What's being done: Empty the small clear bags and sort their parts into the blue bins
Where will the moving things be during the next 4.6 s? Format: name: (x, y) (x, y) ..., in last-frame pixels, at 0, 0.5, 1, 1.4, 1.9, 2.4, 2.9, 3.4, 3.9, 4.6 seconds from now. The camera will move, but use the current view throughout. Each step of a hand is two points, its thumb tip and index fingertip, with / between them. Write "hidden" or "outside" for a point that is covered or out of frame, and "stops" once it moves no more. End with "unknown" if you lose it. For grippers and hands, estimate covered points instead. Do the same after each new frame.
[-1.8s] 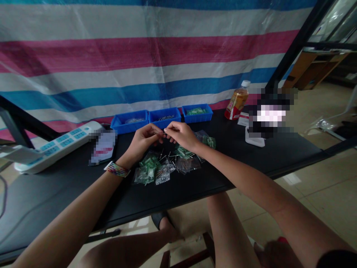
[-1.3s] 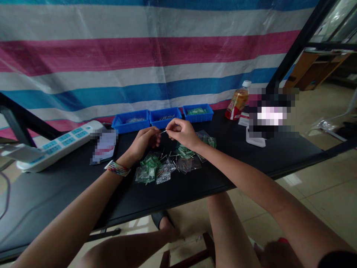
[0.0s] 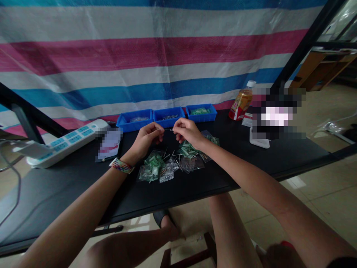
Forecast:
thin silver screw: (168, 130) (175, 116) hidden hidden hidden hidden hidden hidden hidden hidden
thin silver screw: (167, 156) (167, 156) (166, 155) (166, 155) (168, 147) (168, 134) (167, 130) (168, 128) (168, 128) hidden
left hand: (165, 131)/(162, 133) (158, 126)/(158, 126) (159, 127)/(158, 128) (160, 128)/(159, 128) (162, 128)/(161, 129) (166, 131)/(161, 139) (166, 131)/(161, 135) (163, 127)/(161, 134) (164, 130)/(161, 133) (158, 128)/(156, 122)
right hand: (173, 130)/(175, 129) (180, 117)/(178, 117) (167, 151)/(167, 154) (167, 153)/(170, 152) (173, 148)/(168, 148) (171, 135)/(168, 134) (169, 129)/(171, 126) (171, 128)/(173, 127) (171, 127)/(173, 125) (178, 122)/(176, 114)

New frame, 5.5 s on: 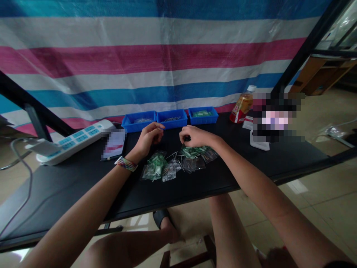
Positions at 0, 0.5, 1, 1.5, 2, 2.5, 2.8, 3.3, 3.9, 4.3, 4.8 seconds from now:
small clear bag of green parts: (187, 144) (173, 133) (164, 137) (169, 135) (170, 131) (197, 115) (197, 113) (201, 113) (201, 113) (201, 113) hidden
thin silver screw: hidden hidden hidden hidden hidden hidden hidden hidden (179, 137) (174, 133) (173, 129)
left hand: (164, 131)/(163, 128) (176, 137)/(171, 136) (162, 122)/(159, 138) (168, 128)/(164, 133) (168, 127)/(164, 130) (166, 130)/(165, 130) (168, 133)/(167, 134) (170, 135)/(170, 136) (172, 135)/(173, 139) (172, 136)/(171, 140) (170, 134)/(169, 136)
right hand: (188, 142)/(183, 145) (174, 129)/(175, 126) (166, 138)/(169, 137) (174, 133)/(167, 135) (168, 134)/(174, 132) (202, 114)/(198, 110) (195, 121)/(194, 115) (192, 142)/(190, 143) (178, 133)/(175, 134) (175, 131)/(173, 130) (177, 126)/(176, 125)

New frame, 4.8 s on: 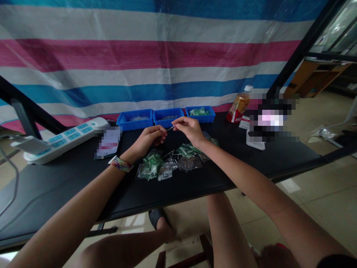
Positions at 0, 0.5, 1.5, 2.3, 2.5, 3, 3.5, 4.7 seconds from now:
left hand: (167, 133)/(165, 135) (166, 131)/(163, 133) (164, 132)/(164, 132) (164, 139)/(167, 138) (162, 137)/(166, 132) (168, 131)/(163, 131) (163, 125)/(161, 133) (165, 127)/(160, 134)
right hand: (174, 125)/(173, 124) (172, 126)/(174, 127) (174, 127)/(177, 127) (174, 131)/(171, 130) (174, 131)/(171, 130) (167, 127)/(170, 129) (166, 128)/(171, 125) (169, 128)/(172, 126)

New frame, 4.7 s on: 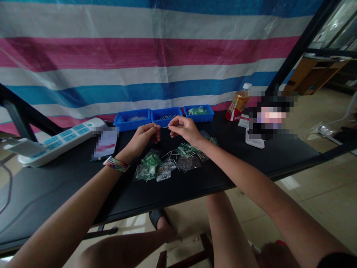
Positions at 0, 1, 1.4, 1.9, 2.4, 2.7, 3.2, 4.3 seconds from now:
thin silver screw: (165, 127) (170, 114) hidden hidden hidden hidden hidden hidden
thin silver screw: (168, 153) (168, 153) (168, 153) (165, 152) (165, 133) (166, 129) (165, 127) (168, 115)
left hand: (163, 127)/(158, 134) (163, 131)/(162, 133) (162, 132)/(161, 133) (163, 132)/(162, 134) (164, 131)/(160, 139) (166, 132)/(160, 135) (163, 129)/(161, 135) (155, 126)/(155, 124)
right hand: (167, 128)/(170, 126) (175, 119)/(177, 116) (171, 147)/(169, 147) (171, 151)/(170, 152) (168, 133)/(170, 131) (167, 130)/(171, 127) (166, 129)/(172, 127) (174, 121)/(175, 115)

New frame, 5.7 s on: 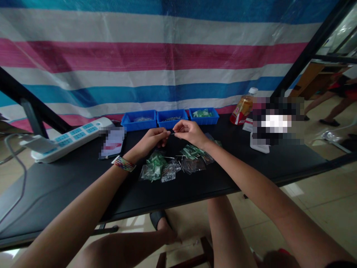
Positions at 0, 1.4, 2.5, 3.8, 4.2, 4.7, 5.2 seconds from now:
thin silver screw: hidden hidden (169, 160) (171, 133) stops
left hand: (173, 135)/(166, 140) (172, 132)/(166, 135) (159, 126)/(159, 127) (171, 133)/(168, 142) (170, 133)/(167, 137) (168, 130)/(167, 136) (168, 133)/(166, 135)
right hand: (173, 135)/(175, 131) (176, 129)/(179, 128) (183, 122)/(183, 117) (171, 134)/(173, 134) (172, 132)/(174, 131) (175, 130)/(178, 129) (175, 131)/(177, 130)

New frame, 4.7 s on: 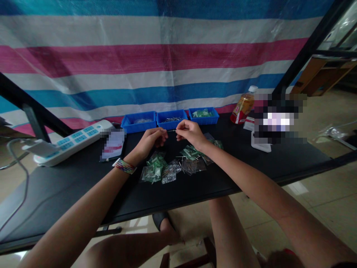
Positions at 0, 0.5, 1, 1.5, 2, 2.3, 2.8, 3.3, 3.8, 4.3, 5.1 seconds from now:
thin silver screw: (171, 131) (172, 133) (174, 114) hidden hidden hidden hidden hidden hidden hidden hidden
thin silver screw: (179, 157) (179, 157) (179, 157) (179, 157) (175, 148) (171, 137) (172, 131) (172, 130) (172, 131) (172, 131) (179, 120)
left hand: (167, 131)/(167, 137) (168, 134)/(165, 137) (165, 131)/(163, 133) (166, 132)/(164, 133) (166, 132)/(166, 134) (172, 136)/(167, 143) (171, 135)/(166, 136) (168, 131)/(166, 135) (170, 134)/(165, 137) (170, 135)/(166, 135) (161, 131)/(163, 129)
right hand: (174, 131)/(178, 130) (175, 132)/(177, 131) (181, 122)/(180, 119) (182, 154)/(181, 154) (176, 150)/(176, 149) (172, 139)/(173, 137) (173, 129)/(177, 129) (175, 130)/(180, 129) (173, 130)/(178, 130) (175, 131)/(178, 129) (187, 123)/(184, 122)

